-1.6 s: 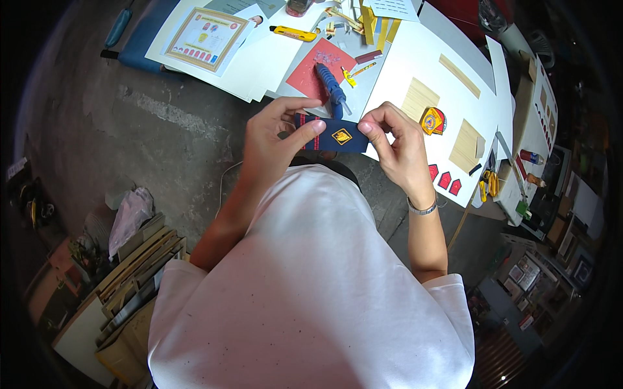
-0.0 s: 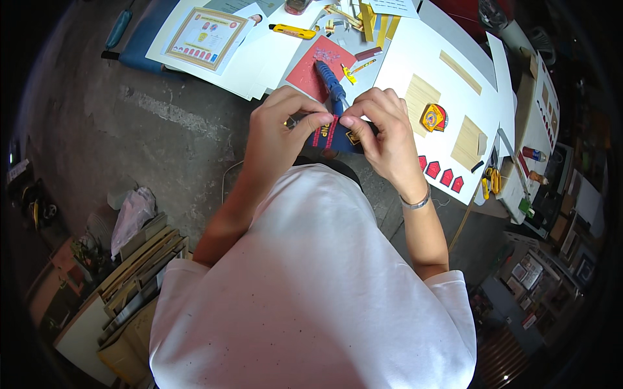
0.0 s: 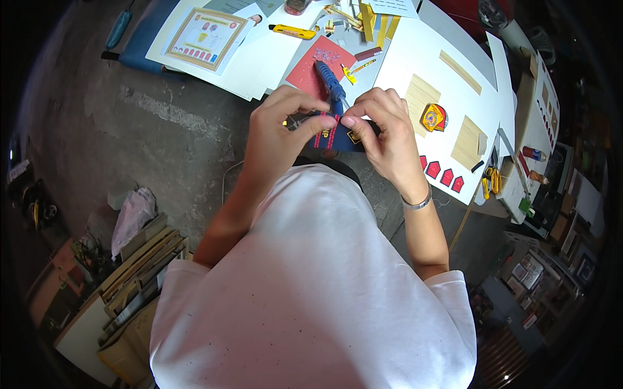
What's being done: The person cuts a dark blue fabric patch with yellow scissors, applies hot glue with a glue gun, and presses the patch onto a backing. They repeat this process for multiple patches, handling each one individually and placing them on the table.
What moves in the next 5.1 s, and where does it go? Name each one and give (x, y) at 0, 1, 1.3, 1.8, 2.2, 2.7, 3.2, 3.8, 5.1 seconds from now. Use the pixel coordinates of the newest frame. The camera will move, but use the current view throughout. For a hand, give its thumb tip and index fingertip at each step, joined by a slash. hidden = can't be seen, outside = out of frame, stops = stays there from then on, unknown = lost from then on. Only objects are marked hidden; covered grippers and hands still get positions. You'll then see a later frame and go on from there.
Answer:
dark blue PNP fabric patch: (336, 135) (343, 119) (340, 122) (355, 124) (407, 128) (412, 105) (410, 106) (411, 102) (409, 107)
left hand: (328, 118)/(322, 111) (321, 111)/(316, 105) (318, 111)/(313, 108) (333, 115)/(332, 114) (395, 131)/(390, 130) (402, 113)/(394, 109) (404, 101)/(398, 96) (402, 99)/(400, 97) (398, 106)/(394, 100)
right hand: (345, 122)/(352, 119) (364, 111)/(370, 100) (356, 110)/(362, 104) (374, 110)/(376, 112) (417, 108)/(420, 110) (417, 84)/(417, 82) (427, 126)/(430, 129) (419, 103)/(421, 93) (411, 90)/(414, 88)

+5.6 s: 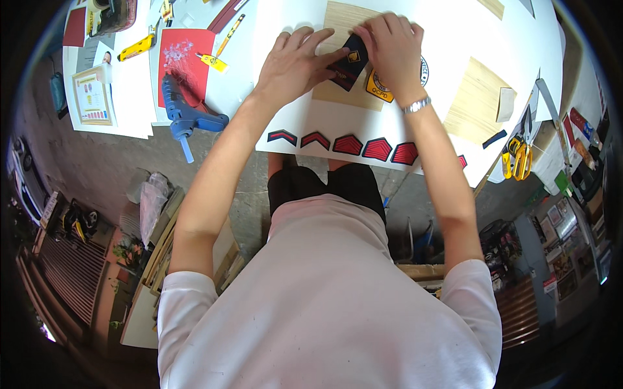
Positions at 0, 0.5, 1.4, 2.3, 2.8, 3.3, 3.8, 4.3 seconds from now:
left hand: (327, 70)/(346, 51) (328, 65)/(360, 45) (327, 69)/(361, 39) (325, 68)/(353, 35) (324, 73)/(358, 35) unknown
right hand: (355, 31)/(366, 24) (341, 80)/(358, 55) (346, 76)/(359, 49) (352, 78)/(339, 53) (352, 84)/(354, 56) (338, 98)/(339, 72) (338, 78)/(339, 52) (338, 97)/(338, 71)

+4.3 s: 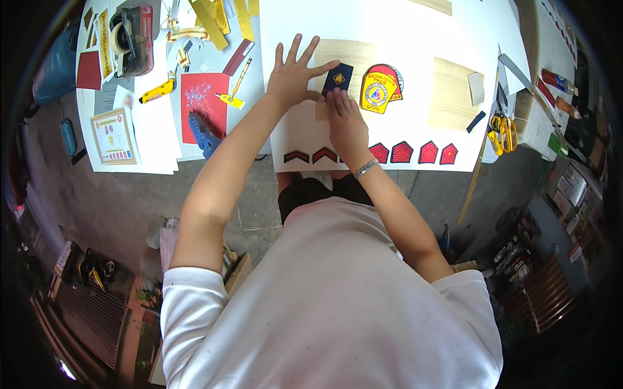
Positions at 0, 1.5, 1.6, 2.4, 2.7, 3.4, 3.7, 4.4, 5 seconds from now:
dark blue PNP fabric patch: (338, 81) (337, 80) (335, 81) (341, 83) (347, 96) (309, 231) (314, 258) (401, 260) (438, 255)
left hand: (320, 99)/(340, 62) (317, 99)/(337, 62) (318, 98)/(340, 60) (334, 103)/(324, 89) (322, 108)/(318, 98) (275, 225)/(279, 218) (268, 251)/(278, 224) (385, 276)/(402, 247) (430, 258)/(425, 253)
right hand: (336, 117)/(332, 96) (330, 94)/(331, 74) (333, 89)/(332, 70) (353, 73)/(356, 68) (375, 86)/(374, 79) (336, 222)/(336, 214) (340, 272)/(347, 268) (413, 265)/(419, 275) (462, 245)/(463, 230)

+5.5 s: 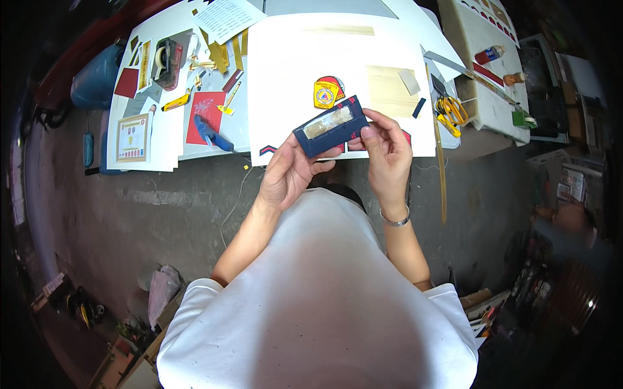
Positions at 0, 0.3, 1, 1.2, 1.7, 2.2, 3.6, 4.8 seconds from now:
dark blue PNP fabric patch: (331, 127) (318, 138) (300, 182) (314, 190) (330, 190) (335, 152) (332, 152) (330, 124)
left hand: (282, 139)/(319, 123) (287, 145)/(307, 135) (308, 162)/(305, 166) (315, 152)/(310, 161) (324, 153)/(321, 164) (320, 141)/(314, 148) (314, 126)/(310, 133) (331, 155)/(328, 159)
right hand: (365, 129)/(365, 112) (348, 138)/(352, 126) (327, 175)/(324, 167) (342, 177)/(340, 172) (367, 183)/(363, 180) (353, 151)/(361, 160) (366, 154)/(365, 160) (346, 153)/(354, 148)

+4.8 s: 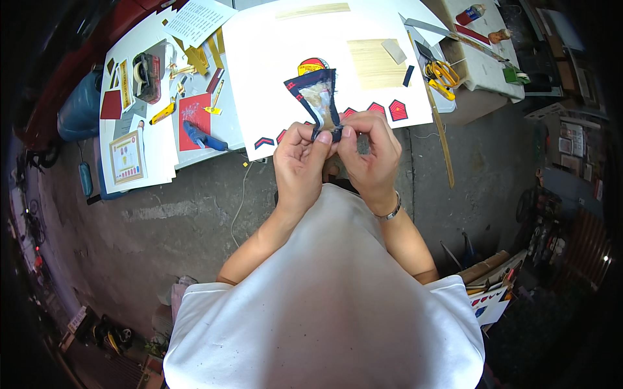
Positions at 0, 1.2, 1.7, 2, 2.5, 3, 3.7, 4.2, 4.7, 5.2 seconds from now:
dark blue PNP fabric patch: (318, 102) (311, 106) (305, 122) (306, 131) (310, 126) (340, 105) (406, 41) (423, 30) stops
yellow-handled scissors: (440, 69) (440, 69) (440, 69) (440, 69) (440, 69) (440, 69) (455, 73) (444, 95) (438, 93) (439, 95)
left hand: (325, 134)/(323, 139) (305, 146)/(303, 142) (300, 142)/(294, 144) (294, 144)/(286, 150) (288, 142)/(282, 146) (328, 113)/(323, 117) (400, 48)/(399, 51) (416, 38)/(411, 43) stops
right hand: (340, 129)/(347, 123) (332, 131)/(339, 129) (329, 143)/(337, 142) (338, 144)/(341, 150) (367, 127)/(355, 137) (450, 106)/(449, 105) (450, 78)/(449, 78) (442, 129)/(434, 116) (445, 130)/(426, 120) (431, 124)/(428, 119)

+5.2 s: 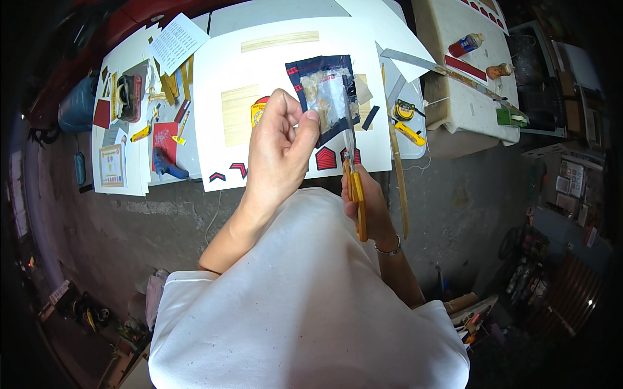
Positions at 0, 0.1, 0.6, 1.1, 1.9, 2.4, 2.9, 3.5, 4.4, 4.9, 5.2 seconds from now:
dark blue PNP fabric patch: (323, 97) (326, 98) (324, 94) (344, 94) (344, 100) (333, 117) (328, 128) (335, 127) (353, 109) (348, 109) (344, 109)
yellow-handled scissors: (353, 170) (351, 168) (352, 164) (358, 159) (361, 158) (352, 164) (351, 166) (354, 157) (368, 128) (365, 119) (365, 115)
left hand: (314, 113)/(301, 124) (313, 112)/(301, 123) (316, 110)/(303, 120) (330, 115)/(316, 125) (330, 119)/(315, 126) (323, 69)/(319, 80) (321, 98)/(313, 104) (325, 98)/(321, 104) (352, 85)/(347, 91) (341, 89)/(339, 95) (339, 89)/(336, 95)
right hand: (334, 205)/(348, 189) (334, 193)/(348, 189) (339, 185)/(348, 192) (344, 187)/(351, 184) (342, 174)/(351, 181) (335, 185)/(348, 188) (341, 199)/(346, 191) (336, 174)/(347, 181) (356, 143)/(362, 151) (361, 133)/(361, 143) (358, 132)/(359, 143)

